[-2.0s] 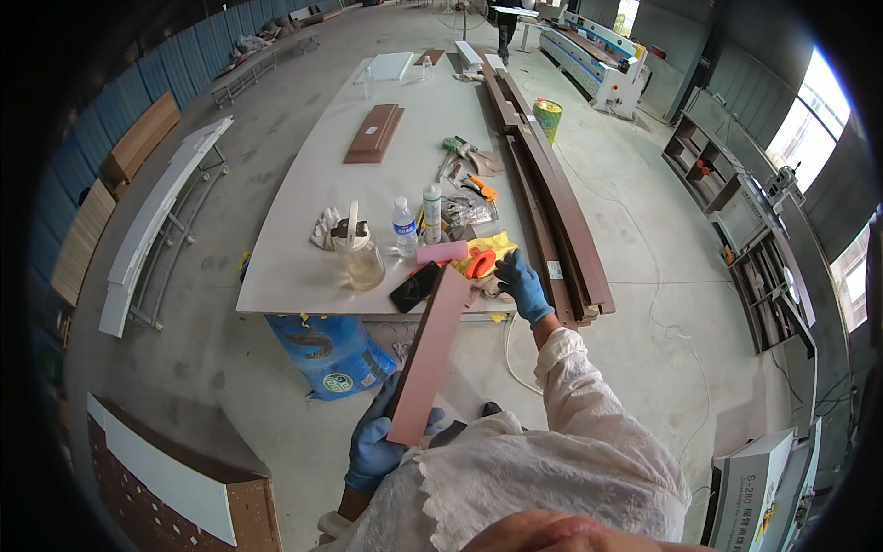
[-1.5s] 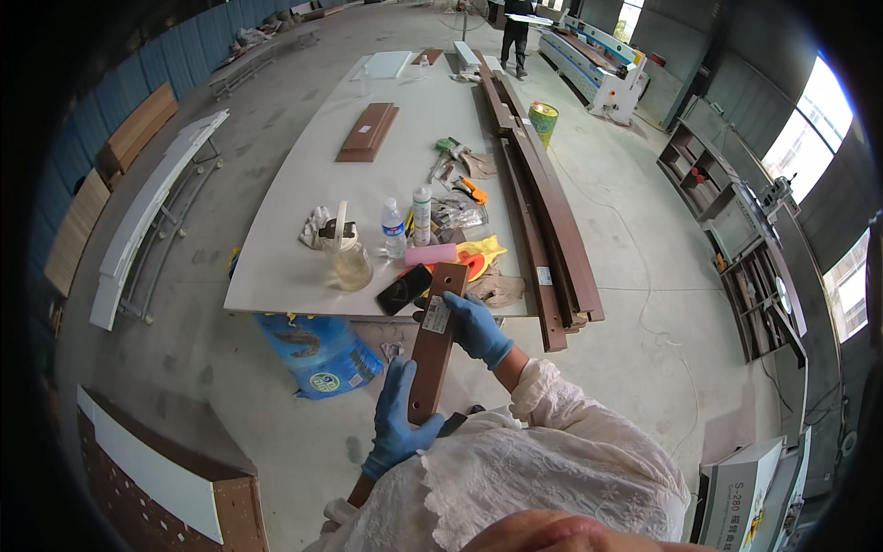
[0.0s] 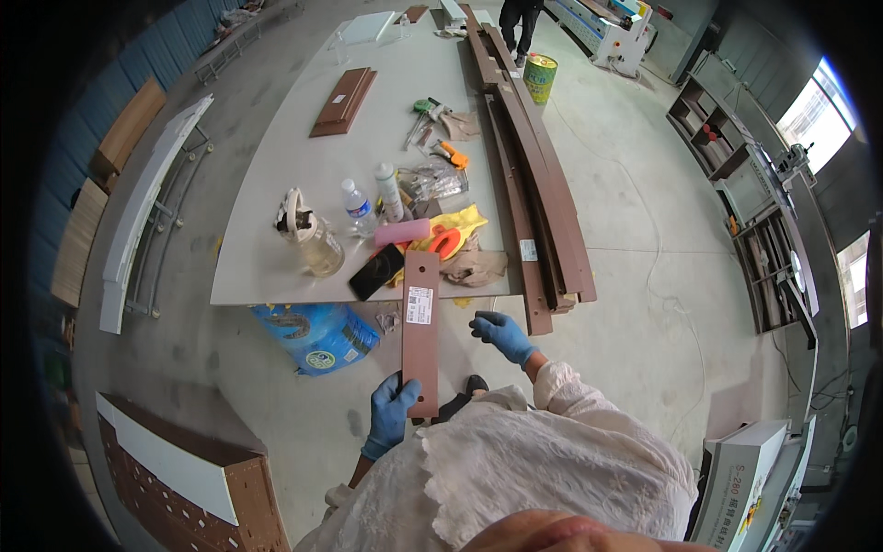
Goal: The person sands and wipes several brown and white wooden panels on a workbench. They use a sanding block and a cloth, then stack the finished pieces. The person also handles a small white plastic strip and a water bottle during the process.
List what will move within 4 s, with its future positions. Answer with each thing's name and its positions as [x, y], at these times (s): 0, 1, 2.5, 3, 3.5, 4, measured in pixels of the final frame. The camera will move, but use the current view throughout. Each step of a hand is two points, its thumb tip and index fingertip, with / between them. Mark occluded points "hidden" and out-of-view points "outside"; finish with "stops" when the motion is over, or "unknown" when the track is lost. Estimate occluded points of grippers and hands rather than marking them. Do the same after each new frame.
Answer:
short brown wooden panel with label and two holes: [421, 334] [584, 296] [665, 131] [619, 84] [585, 61] [554, 32]
left hand: [415, 383]/[420, 377] [567, 341]/[564, 335] [663, 142]/[659, 150] [603, 97]/[599, 98] [557, 45]/[550, 44] [522, 19]/[516, 17]
right hand: [478, 320]/[475, 314] [577, 346]/[569, 339] [670, 130]/[655, 132] [623, 83]/[613, 88] [585, 59]/[580, 64] [555, 31]/[551, 35]

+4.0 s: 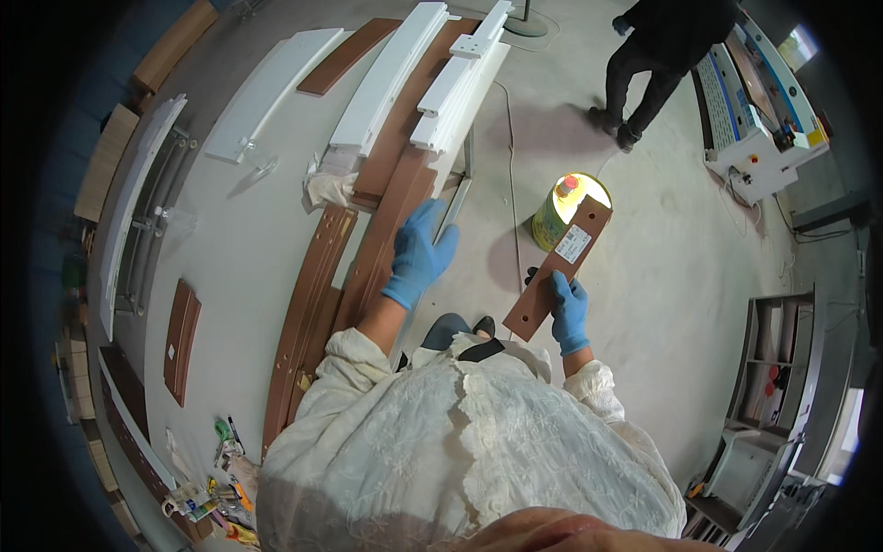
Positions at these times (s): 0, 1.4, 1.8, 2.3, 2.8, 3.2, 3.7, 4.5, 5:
short brown wooden panel with label and two holes: [559, 268] [559, 116] [547, 118] [540, 130] [512, 122] [507, 124] [511, 123] [513, 57] [505, 89]
short white wooden panel: [444, 86] [444, 86] [444, 86] [429, 73] [408, 49] [419, 35] [414, 22] [736, 171] [672, 174]
white panel with drilled holes: [483, 28] [410, 33] [391, 51] stops
left hand: [453, 229]/[444, 207] [411, 71]/[380, 53] [438, 93]/[411, 70] [431, 84]/[415, 75] [423, 105]/[385, 76] [448, 104]/[393, 73] [463, 114]/[395, 72] [761, 148]/[699, 179] [728, 164]/[634, 174]
right hand: [558, 276]/[547, 274] [559, 115]/[555, 122] [547, 118]/[544, 126] [539, 131]/[535, 138] [515, 125]/[505, 132] [510, 126]/[500, 137] [517, 121]/[503, 136] [531, 47]/[518, 85] [508, 75]/[508, 114]

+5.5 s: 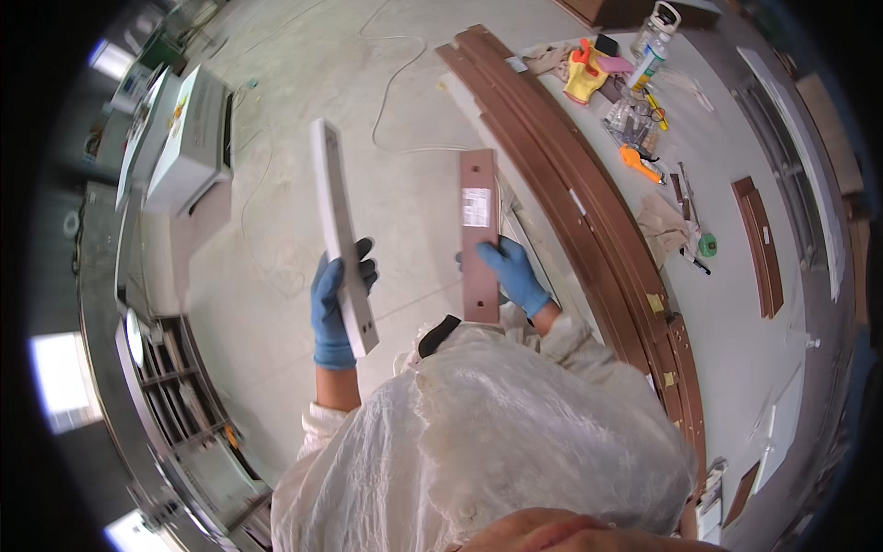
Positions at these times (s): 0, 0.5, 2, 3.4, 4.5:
short brown wooden panel with label and two holes: [479, 236] [517, 361] [570, 425] [537, 527] outside
short white wooden panel: [342, 237] [417, 347] [574, 418] [558, 521] outside
left hand: [336, 264]/[352, 240] [426, 371]/[415, 338] [528, 442]/[552, 402] [518, 509]/[560, 500] outside
right hand: [482, 246]/[470, 247] [515, 376]/[507, 365] [558, 439]/[555, 422] [526, 532]/[532, 514] outside

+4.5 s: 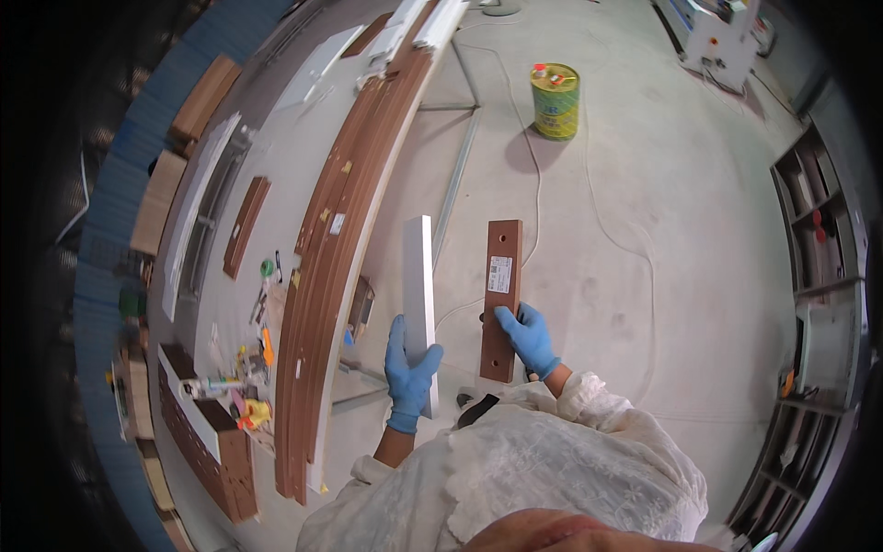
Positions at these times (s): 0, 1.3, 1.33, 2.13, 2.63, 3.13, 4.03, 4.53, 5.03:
short brown wooden panel with label and two holes: [501, 299] [258, 528] [257, 529] outside [201, 527] [182, 493] [164, 425] [170, 417] [183, 414]
short white wooden panel: [419, 312] [287, 543] [286, 546] outside [222, 539] [201, 506] [169, 434] [165, 397] [169, 376]
left hand: [435, 350]/[402, 319] [299, 547]/[290, 549] [298, 550]/outside outside [225, 545]/[222, 543] [204, 513]/[200, 511] [172, 443]/[167, 437] [166, 406]/[161, 395] [168, 383]/[166, 371]
right hand: [498, 309]/[495, 316] [290, 521]/[294, 519] [288, 524]/[292, 522] outside/[259, 549] [217, 525]/[222, 523] [197, 490]/[201, 488] [178, 418]/[181, 417] [188, 415]/[193, 415] [202, 416]/[210, 417]

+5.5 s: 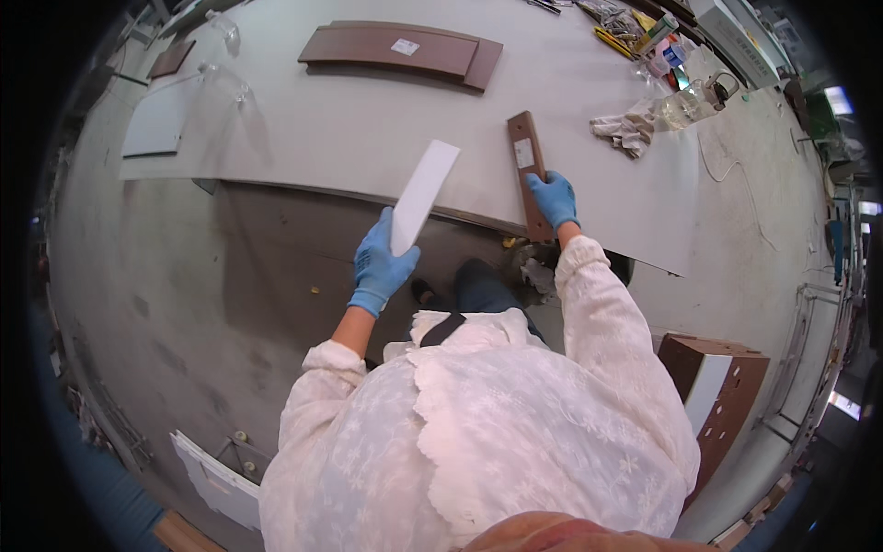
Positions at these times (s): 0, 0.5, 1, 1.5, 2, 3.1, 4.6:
short brown wooden panel with label and two holes: [530, 174] [588, 150] [638, 173] stops
short white wooden panel: [415, 207] [455, 139] [483, 158] [495, 150] [519, 177] stops
off-white wiping cloth: [625, 131] [625, 131] [642, 153] [597, 112] [387, 179] [335, 108] [355, 108]
clear plastic bottle with white cap: [229, 84] [229, 84] [229, 84] [229, 84] [229, 84] [229, 84] [276, 82]
left hand: [414, 250]/[386, 208] [440, 177]/[426, 137] [468, 198]/[456, 160] [499, 160]/[471, 142] [381, 154]/[395, 147] [320, 109]/[324, 89] [293, 82]/[282, 72]
right hand: [529, 176]/[539, 182] [580, 166]/[593, 177] [639, 143]/[660, 141] [611, 113]/[604, 104] [455, 146]/[457, 117] [377, 118]/[386, 114] [421, 110]/[423, 110]

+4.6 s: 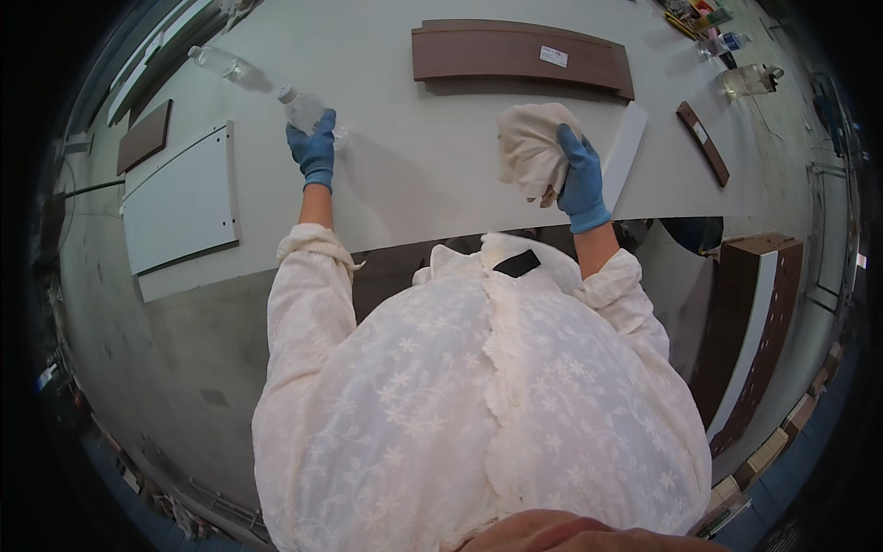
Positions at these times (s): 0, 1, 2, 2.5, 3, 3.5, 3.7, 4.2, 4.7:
off-white wiping cloth: [534, 149] [617, 158] [647, 151] [627, 150] [621, 155] [629, 134] [613, 165] [624, 166] [620, 177]
clear plastic bottle with white cap: [312, 117] [616, 221] [489, 151] [448, 145] [457, 141] stops
left hand: [332, 112]/[306, 104] [601, 190]/[605, 214] [500, 175]/[479, 151] [460, 149]/[423, 131] [599, 220]/[584, 183] stops
right hand: [564, 128]/[548, 121] [646, 145]/[615, 142] [687, 142]/[657, 135] [604, 161]/[617, 138] [595, 176]/[608, 151] [605, 152]/[615, 136] [598, 179]/[603, 160] [606, 177]/[611, 158] [601, 190]/[610, 172]

